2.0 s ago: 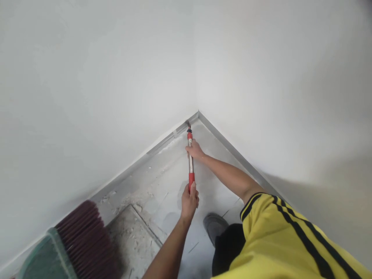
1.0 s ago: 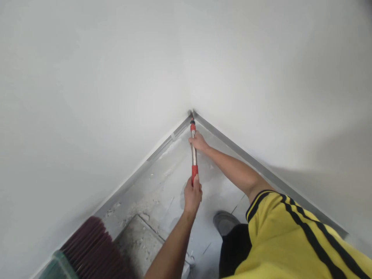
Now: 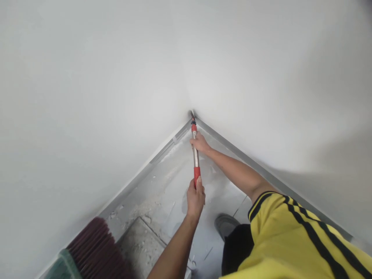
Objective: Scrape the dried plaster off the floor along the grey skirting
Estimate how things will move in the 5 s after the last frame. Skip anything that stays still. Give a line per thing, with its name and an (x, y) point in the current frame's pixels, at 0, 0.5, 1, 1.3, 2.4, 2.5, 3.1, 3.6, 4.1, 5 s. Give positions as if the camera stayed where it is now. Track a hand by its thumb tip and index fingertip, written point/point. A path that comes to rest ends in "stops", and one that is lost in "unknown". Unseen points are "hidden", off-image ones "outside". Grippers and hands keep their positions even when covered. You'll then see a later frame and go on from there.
red and silver long-handled scraper: (195, 153) (194, 154) (195, 153) (194, 156) (193, 156) (196, 150) (190, 166) (193, 162) (192, 169) (194, 160)
left hand: (200, 179)/(203, 184) (199, 180)/(201, 184) (198, 178)/(200, 183) (198, 179)/(201, 184) (198, 177)/(200, 184) (199, 177)/(200, 183) (197, 191)/(199, 197) (198, 188)/(200, 194) (198, 195)/(200, 201) (199, 187)/(201, 192)
right hand: (191, 142)/(194, 138) (190, 141)/(193, 137) (190, 142)/(193, 138) (190, 141)/(193, 137) (190, 143)/(192, 140) (191, 143)/(193, 140) (186, 155)/(188, 151) (188, 152)/(190, 148) (186, 157)/(189, 152) (189, 150)/(192, 146)

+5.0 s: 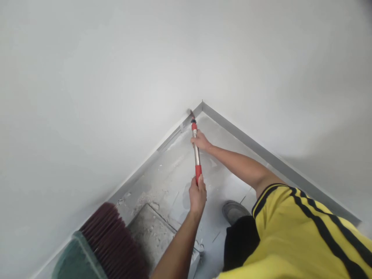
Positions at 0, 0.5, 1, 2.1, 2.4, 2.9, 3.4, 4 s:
red and silver long-handled scraper: (196, 151) (194, 154) (193, 156) (191, 160) (189, 166) (189, 164) (185, 169) (185, 166)
left hand: (202, 178)/(204, 182) (197, 180)/(199, 185) (196, 186)/(198, 192) (196, 191)/(199, 197) (195, 193)/(198, 198) (195, 193)/(198, 199) (193, 196)/(196, 203) (191, 196)/(194, 203)
right hand: (192, 141)/(195, 136) (189, 144)/(192, 140) (187, 149)/(189, 145) (186, 152)/(188, 148) (183, 154)/(185, 148) (182, 154)/(185, 148) stops

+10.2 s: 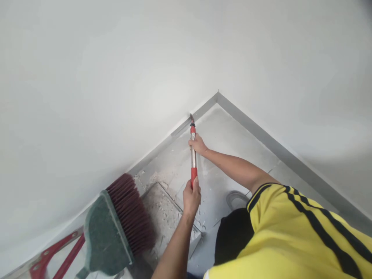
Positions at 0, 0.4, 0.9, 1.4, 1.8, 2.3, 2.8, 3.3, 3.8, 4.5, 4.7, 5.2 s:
red and silver long-handled scraper: (194, 154) (195, 153) (194, 153) (195, 154) (194, 150) (190, 157) (191, 155) (188, 162) (191, 155) (191, 156) (189, 162) (191, 156)
left hand: (197, 177)/(200, 183) (198, 180)/(200, 187) (197, 175)/(200, 181) (196, 176)/(198, 182) (196, 177)/(198, 185) (193, 183)/(196, 188) (193, 183)/(194, 191) (192, 184)/(194, 191) (194, 185)/(196, 191) (193, 182)/(195, 188) stops
right hand: (190, 141)/(193, 137) (191, 141)/(194, 136) (192, 138)/(195, 134) (191, 139)/(195, 135) (191, 139)/(195, 135) (187, 143)/(191, 139) (186, 144)/(190, 140) stops

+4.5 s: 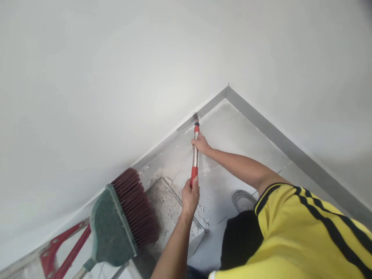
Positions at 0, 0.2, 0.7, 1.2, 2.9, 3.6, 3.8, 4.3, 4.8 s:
red and silver long-handled scraper: (195, 153) (193, 159) (195, 154) (195, 157) (185, 167) (201, 151) (202, 151) (208, 150) (218, 151)
left hand: (197, 179)/(199, 186) (195, 182)/(198, 187) (196, 179)/(198, 186) (197, 179)/(200, 185) (186, 190)/(189, 196) (204, 177)/(207, 181) (207, 178)/(210, 183) (219, 177)/(219, 180) (223, 190)/(222, 184)
right hand: (191, 143)/(194, 139) (190, 145)/(193, 141) (191, 143)/(194, 139) (191, 143)/(195, 139) (182, 153)/(184, 148) (197, 139)/(199, 135) (196, 141)/(199, 137) (200, 140)/(202, 135) (208, 139)/(208, 134)

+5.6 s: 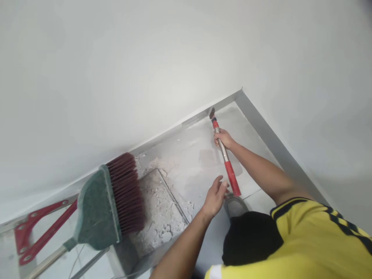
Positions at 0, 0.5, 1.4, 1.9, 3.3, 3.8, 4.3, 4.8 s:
red and silver long-handled scraper: (224, 151) (217, 148) (217, 148) (216, 154) (156, 184) (174, 167) (175, 160) (174, 161)
left hand: (225, 181)/(224, 176) (227, 172)/(227, 177) (226, 173)/(226, 178) (225, 180)/(224, 184) (154, 211)/(156, 204) (170, 192)/(175, 189) (165, 189)/(171, 193) (168, 193)/(173, 199)
right hand: (217, 138)/(218, 133) (210, 138)/(212, 134) (211, 137)/(214, 133) (210, 142)/(212, 139) (156, 166)/(158, 163) (175, 152)/(177, 150) (177, 147)/(178, 148) (175, 151)/(176, 151)

